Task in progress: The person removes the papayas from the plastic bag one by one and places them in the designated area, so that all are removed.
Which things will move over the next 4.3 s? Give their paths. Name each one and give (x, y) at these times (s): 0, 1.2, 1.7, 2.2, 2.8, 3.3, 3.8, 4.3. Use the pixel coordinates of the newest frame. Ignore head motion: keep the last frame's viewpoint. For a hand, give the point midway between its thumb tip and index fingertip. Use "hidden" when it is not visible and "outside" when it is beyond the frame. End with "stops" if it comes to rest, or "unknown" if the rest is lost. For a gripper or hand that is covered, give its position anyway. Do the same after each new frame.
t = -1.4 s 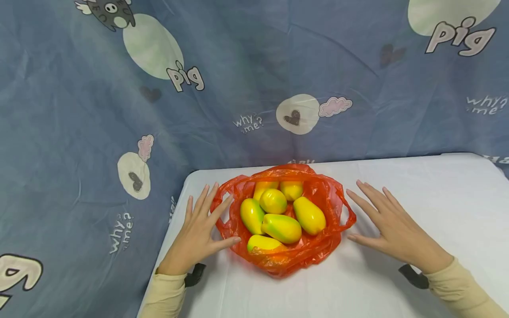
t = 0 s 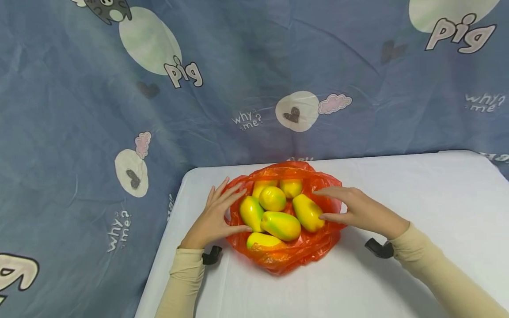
yellow-green papaya: (309, 213) (309, 213) (307, 214) (306, 214) (307, 213) (307, 210) (308, 205) (313, 198)
right hand: (310, 207) (289, 207) (291, 215) (293, 215) (293, 216) (293, 209) (296, 203) (304, 198)

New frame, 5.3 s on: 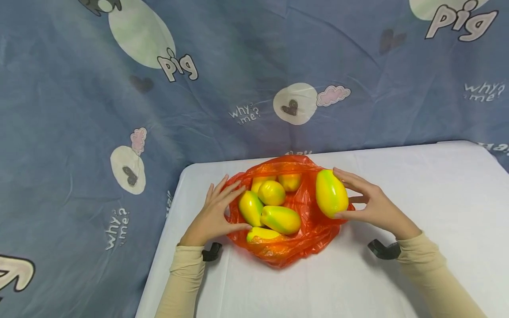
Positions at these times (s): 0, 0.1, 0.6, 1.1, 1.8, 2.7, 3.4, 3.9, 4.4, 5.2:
yellow-green papaya: (332, 193) (336, 194) (357, 188) (365, 188) (367, 198) (370, 199) (371, 199) (371, 199) (372, 199) (365, 200)
right hand: (325, 193) (329, 193) (351, 188) (359, 188) (358, 196) (359, 198) (358, 198) (359, 198) (361, 197) (368, 183)

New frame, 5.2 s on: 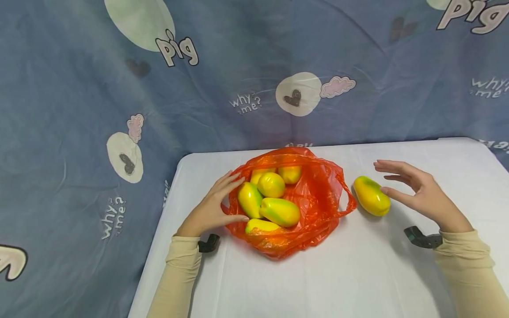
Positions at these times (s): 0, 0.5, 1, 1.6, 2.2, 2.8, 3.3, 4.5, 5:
right hand: (370, 178) (341, 183) (319, 192) (297, 198) (282, 204) (272, 211) (270, 214) (272, 211) (279, 205)

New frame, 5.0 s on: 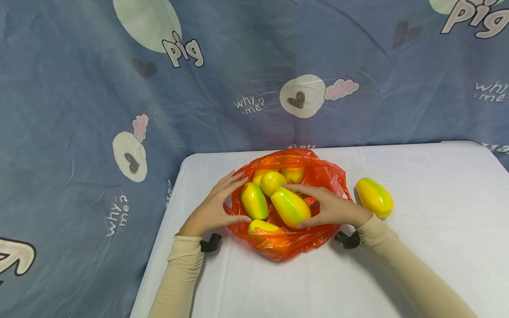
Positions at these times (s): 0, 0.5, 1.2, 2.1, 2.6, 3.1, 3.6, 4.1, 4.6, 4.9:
yellow-green papaya: (291, 208) (299, 199) (321, 192) (365, 180) (386, 173) (404, 174) (411, 179) (407, 189) (390, 190) (388, 188)
right hand: (282, 206) (290, 198) (313, 189) (358, 178) (380, 172) (398, 171) (404, 174) (399, 182) (390, 184) (381, 186)

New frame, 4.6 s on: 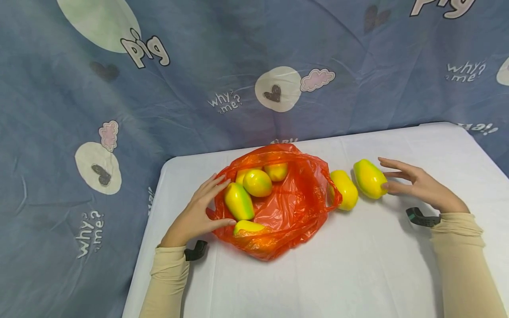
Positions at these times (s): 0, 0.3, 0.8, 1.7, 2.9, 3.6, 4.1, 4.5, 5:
right hand: (371, 172) (363, 176) (370, 178) (366, 182) (373, 164) (326, 165) (279, 171) (261, 172) (240, 179)

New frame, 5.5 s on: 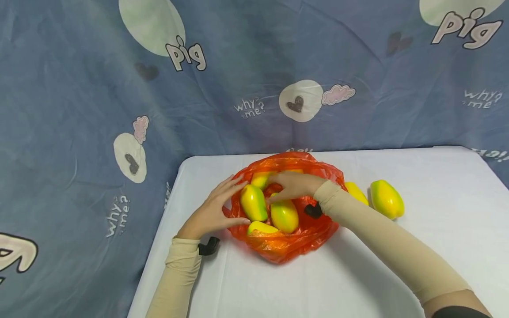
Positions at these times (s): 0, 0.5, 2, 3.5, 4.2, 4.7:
yellow-green papaya: (284, 215) (281, 209) (309, 193) (403, 172) (418, 184) (411, 194)
right hand: (258, 195) (266, 208) (300, 190) (398, 171) (412, 177) (404, 186)

